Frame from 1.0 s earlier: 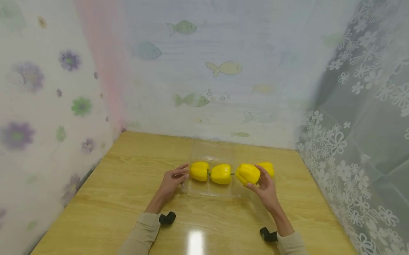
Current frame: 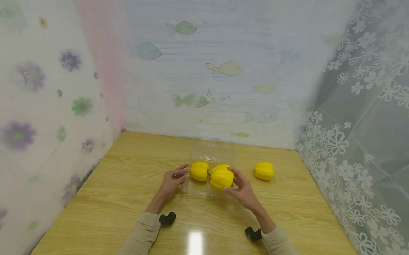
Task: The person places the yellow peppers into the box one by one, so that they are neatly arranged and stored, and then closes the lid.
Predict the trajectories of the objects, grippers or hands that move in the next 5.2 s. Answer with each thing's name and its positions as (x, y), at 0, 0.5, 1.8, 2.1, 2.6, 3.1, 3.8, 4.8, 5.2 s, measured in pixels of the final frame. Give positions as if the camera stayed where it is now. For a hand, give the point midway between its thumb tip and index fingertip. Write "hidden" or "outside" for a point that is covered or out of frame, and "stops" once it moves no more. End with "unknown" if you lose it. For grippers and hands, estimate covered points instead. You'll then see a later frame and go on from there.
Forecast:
yellow bell pepper: (222, 179) (209, 178) (199, 180) stops
right hand: (223, 178) (209, 177) (200, 178) stops

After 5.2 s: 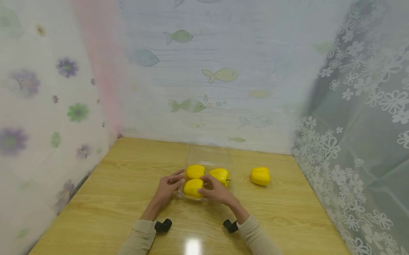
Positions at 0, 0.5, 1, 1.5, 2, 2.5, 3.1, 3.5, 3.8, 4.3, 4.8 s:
right hand: (197, 184) (204, 181) (237, 162) (256, 163) (259, 168) (259, 169) (260, 169) stops

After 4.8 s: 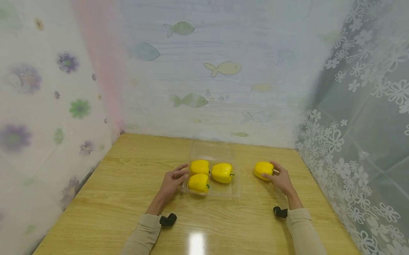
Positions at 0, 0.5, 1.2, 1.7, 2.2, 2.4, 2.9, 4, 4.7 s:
yellow bell pepper: (263, 170) (263, 169) (250, 168) (243, 172) (233, 178) (232, 178) (227, 180) (224, 183) (224, 184)
right hand: (265, 167) (264, 166) (252, 165) (244, 169) (236, 175) (234, 175) (228, 177) (224, 179) (224, 181)

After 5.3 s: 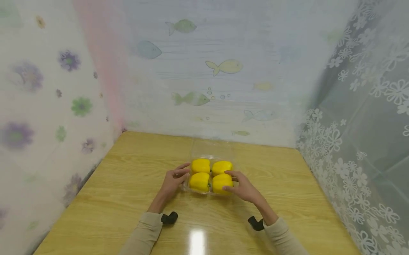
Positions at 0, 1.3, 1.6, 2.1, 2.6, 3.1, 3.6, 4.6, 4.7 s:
right hand: (222, 179) (221, 182) (221, 182) (220, 182) (222, 179) (222, 181) (222, 180) (237, 161) (239, 160)

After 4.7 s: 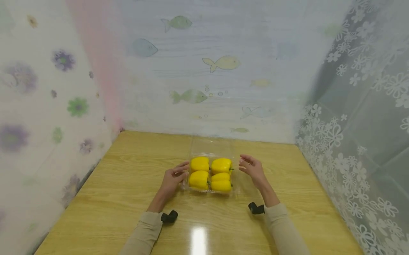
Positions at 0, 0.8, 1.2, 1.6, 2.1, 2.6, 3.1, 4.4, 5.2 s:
right hand: (238, 158) (235, 153) (233, 151) (233, 150) (234, 149) (235, 147) (235, 140) (237, 143) (237, 148)

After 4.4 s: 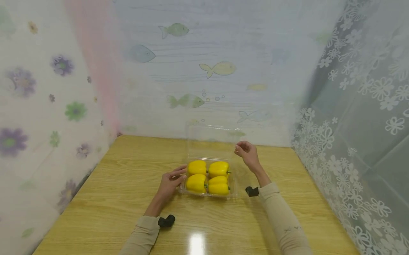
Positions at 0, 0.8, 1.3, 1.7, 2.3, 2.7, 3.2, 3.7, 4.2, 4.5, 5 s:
clear plastic box with hinged lid: (209, 167) (209, 169) (208, 170) (209, 171) (209, 172) (209, 175) stops
left hand: (185, 173) (184, 173) (184, 173) (185, 173) (185, 173) (180, 169) (178, 172) (179, 180) stops
right hand: (234, 146) (234, 151) (234, 153) (235, 156) (237, 158) (236, 165) (235, 172) (234, 181) stops

